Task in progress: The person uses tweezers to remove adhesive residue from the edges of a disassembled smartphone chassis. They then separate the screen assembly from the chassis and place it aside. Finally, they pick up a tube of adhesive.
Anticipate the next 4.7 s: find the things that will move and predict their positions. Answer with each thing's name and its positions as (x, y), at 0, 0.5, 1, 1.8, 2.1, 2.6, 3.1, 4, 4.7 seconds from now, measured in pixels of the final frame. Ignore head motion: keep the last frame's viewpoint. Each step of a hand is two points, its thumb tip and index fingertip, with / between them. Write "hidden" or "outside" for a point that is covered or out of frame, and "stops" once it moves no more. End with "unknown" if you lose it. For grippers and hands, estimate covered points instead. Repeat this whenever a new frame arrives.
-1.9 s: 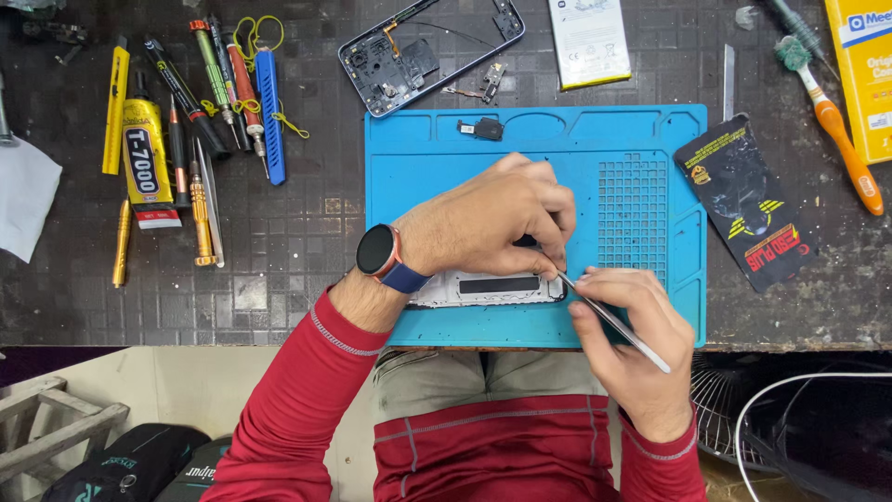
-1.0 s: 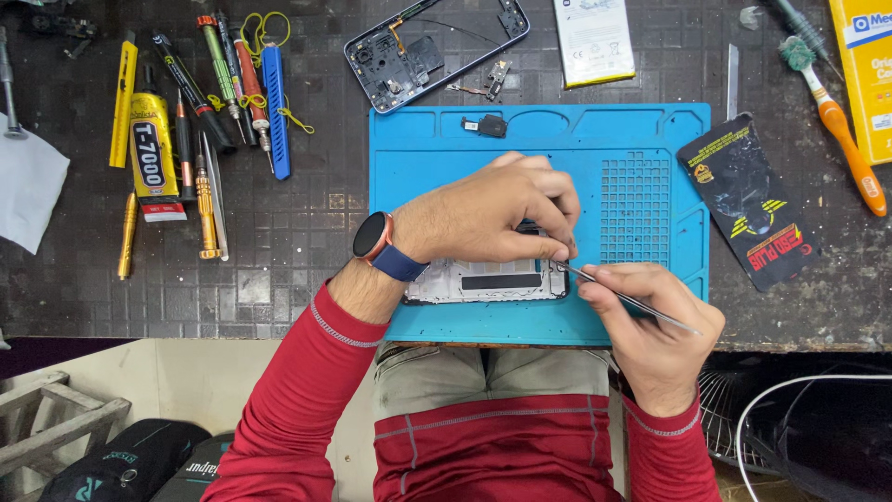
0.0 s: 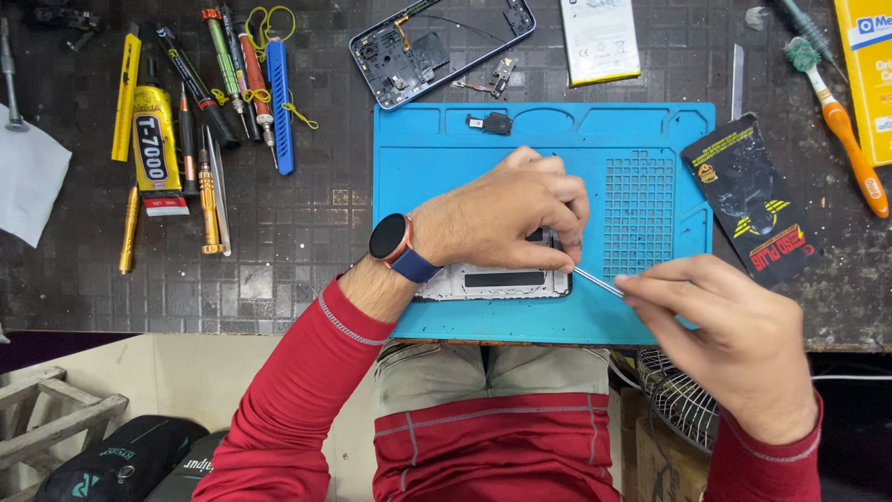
metal tweezers: (634, 300) (623, 296) (613, 286) (602, 273) (608, 270) (611, 269) (616, 260) (615, 280) (600, 270)
left hand: (568, 279)/(563, 268) (576, 266)/(562, 259) (583, 249)/(559, 243) (584, 241)/(561, 238) (585, 237)/(557, 237) (583, 233)/(562, 231) (534, 230)/(546, 236) stops
right hand: (635, 303)/(626, 274) (606, 309)/(588, 283) (599, 298)/(600, 270) (604, 275)/(597, 259) (603, 274)/(605, 257) (598, 279)/(610, 252) (606, 266)/(620, 246) (598, 287)/(598, 262) (597, 283)/(589, 262)

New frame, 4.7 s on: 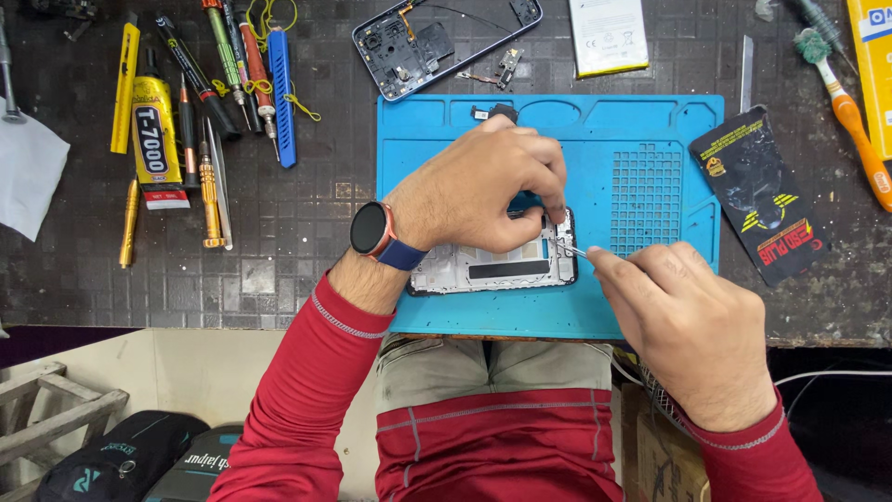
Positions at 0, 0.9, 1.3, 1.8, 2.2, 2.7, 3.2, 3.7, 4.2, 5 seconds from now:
metal tweezers: (606, 262) (605, 263) (604, 264) (611, 266) (607, 266) (609, 263) (606, 265) (607, 249) (625, 233) (611, 220)
left hand: (533, 220)/(549, 228) (535, 220)/(550, 232) (533, 220)/(549, 232) (529, 220)/(549, 232) (529, 219)/(550, 233) (531, 217)/(552, 231) (533, 217)/(550, 231) (539, 222)/(549, 228) (573, 208)/(567, 196) (561, 196)/(536, 185)
right hand: (603, 275)/(595, 254) (601, 268)/(604, 257) (603, 283)/(598, 262) (601, 272)/(610, 260) (604, 276)/(601, 255) (601, 271)/(615, 266) (598, 273)/(605, 251) (606, 253)/(613, 239) (608, 228)/(613, 208) (607, 233)/(607, 198)

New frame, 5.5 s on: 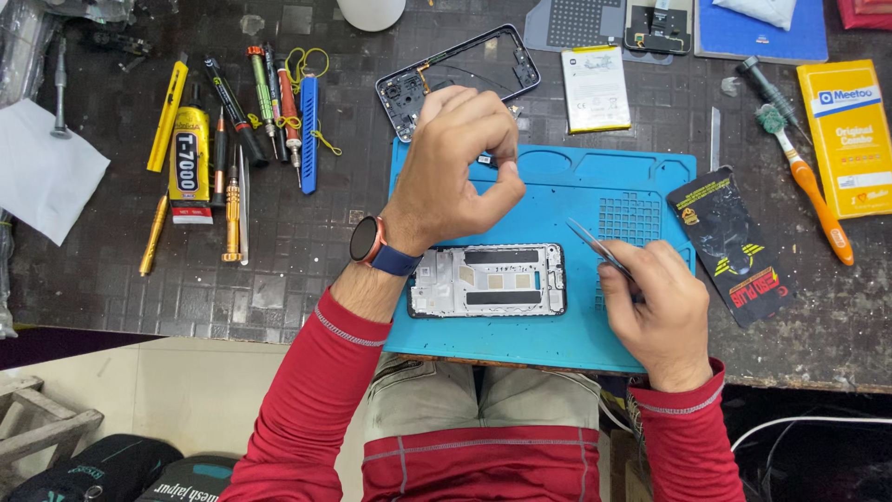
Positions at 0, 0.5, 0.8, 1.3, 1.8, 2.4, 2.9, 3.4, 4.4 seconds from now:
metal tweezers: (608, 257) (624, 257) (645, 257) hidden hidden hidden hidden hidden hidden
long silver tweezers: hidden hidden hidden hidden (724, 27) (724, 27) (744, 37) (743, 30) (796, 45)
left hand: (508, 166)/(491, 168) (514, 165)/(506, 154) (506, 163)/(496, 157) (511, 189)/(497, 188) (533, 225)/(542, 197) outside/(694, 498) unknown
right hand: (603, 262)/(604, 242) (617, 263)/(621, 249) (635, 260)/(637, 248) (709, 206)/(726, 146) (697, 85)/(686, 85) (694, 83)/(688, 78) (714, 78)/(695, 75) (722, 66)/(694, 72) (636, 127)/(771, 12)

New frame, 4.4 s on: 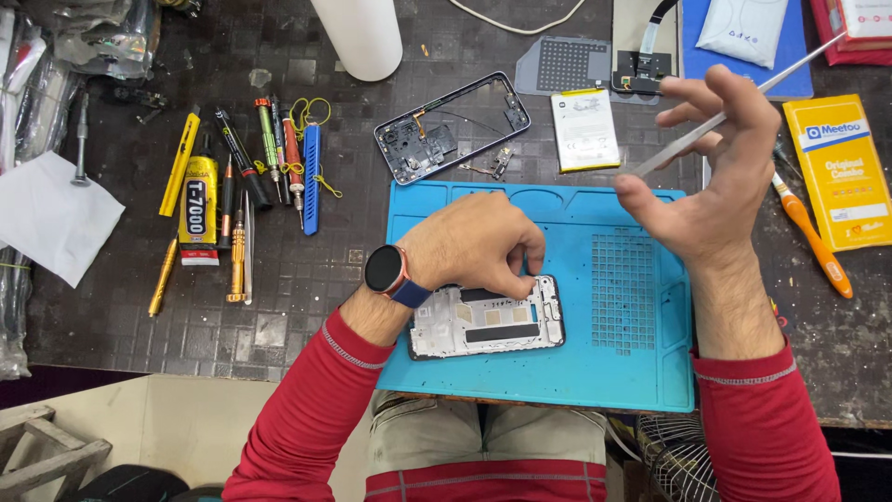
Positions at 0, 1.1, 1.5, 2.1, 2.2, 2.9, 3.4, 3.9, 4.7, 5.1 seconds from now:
phone chassis with silver inner plate: (486, 317) (505, 320) (495, 315) (480, 311) (479, 311) (533, 233) (538, 150) (530, 218) (503, 289) (499, 290)
long silver tweezers: (736, 107) (655, 145) (645, 135) (548, 227) (530, 245) (603, 181) (579, 184) (691, 144) (539, 276) (529, 278)
left hand: (523, 289)/(525, 274) (485, 300)/(482, 278) (479, 295)/(475, 275) (486, 218)/(481, 203) (487, 208)/(482, 195) (359, 93)/(457, 149) (550, 248)/(548, 154) (493, 253)/(513, 218) (467, 302)/(501, 278) (467, 300)/(501, 277)
right hand: (610, 174)/(716, 78) (630, 147)/(616, 138) (621, 144)/(626, 128) (534, 254)/(537, 238) (517, 276)/(520, 256) (584, 201)/(589, 198) (567, 189)/(565, 195) (692, 149)/(655, 170) (532, 298)/(534, 282) (526, 301)/(531, 283)

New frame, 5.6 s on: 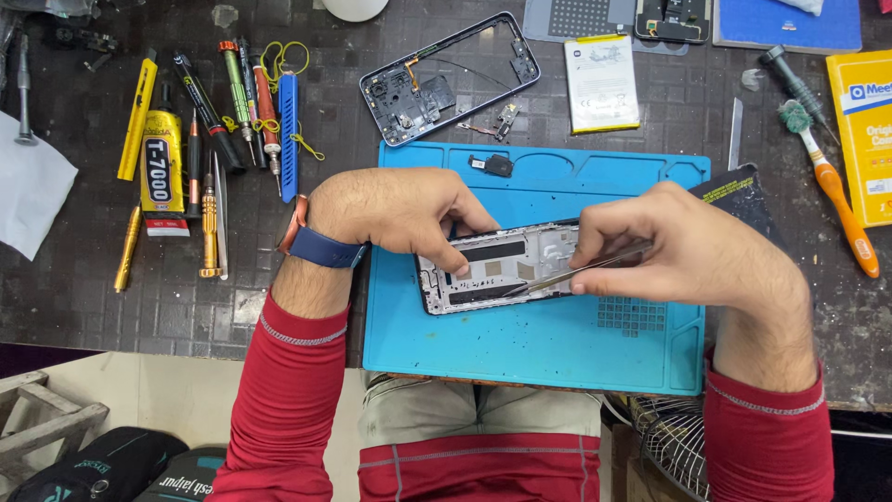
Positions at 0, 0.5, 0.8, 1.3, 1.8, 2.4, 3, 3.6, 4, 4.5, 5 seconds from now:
long silver tweezers: (583, 268) (577, 288) (591, 263) (630, 206) (588, 237) (585, 225) (571, 245) (543, 250) (556, 257) (559, 255) (582, 246)
left hand: (459, 280)/(499, 252) (466, 275)/(504, 232) (484, 256)/(502, 236) (469, 268)/(504, 232) (458, 270)/(503, 231) stops
right hand: (575, 289)/(583, 272) (572, 306)/(554, 280) (601, 272)/(580, 257) (640, 219)/(646, 199) (597, 245)/(595, 231) (599, 217)/(597, 207) (601, 225)/(595, 218) (591, 229)/(590, 223) (583, 238)/(568, 212) (600, 245)/(599, 229) (616, 228)/(613, 211)

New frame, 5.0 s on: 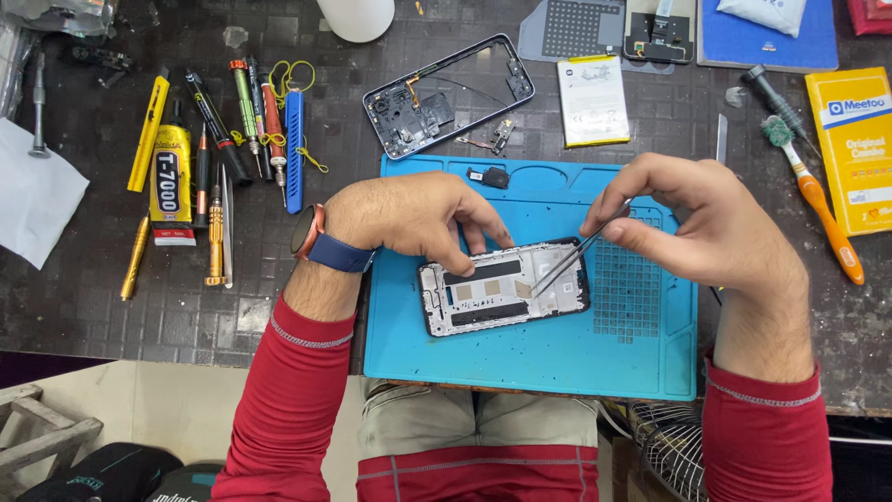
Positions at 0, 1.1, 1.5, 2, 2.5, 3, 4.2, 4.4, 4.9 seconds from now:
long silver tweezers: (578, 251) (565, 255) (564, 257) (576, 257) (560, 280) (558, 298) stops
right hand: (610, 233)/(607, 217) (600, 229)/(607, 218) (599, 233)/(607, 222) (614, 230)/(622, 217) (601, 270)/(611, 259) (602, 304)/(600, 289) (580, 304)/(587, 297) (582, 305)/(589, 297) (578, 300)/(580, 297)

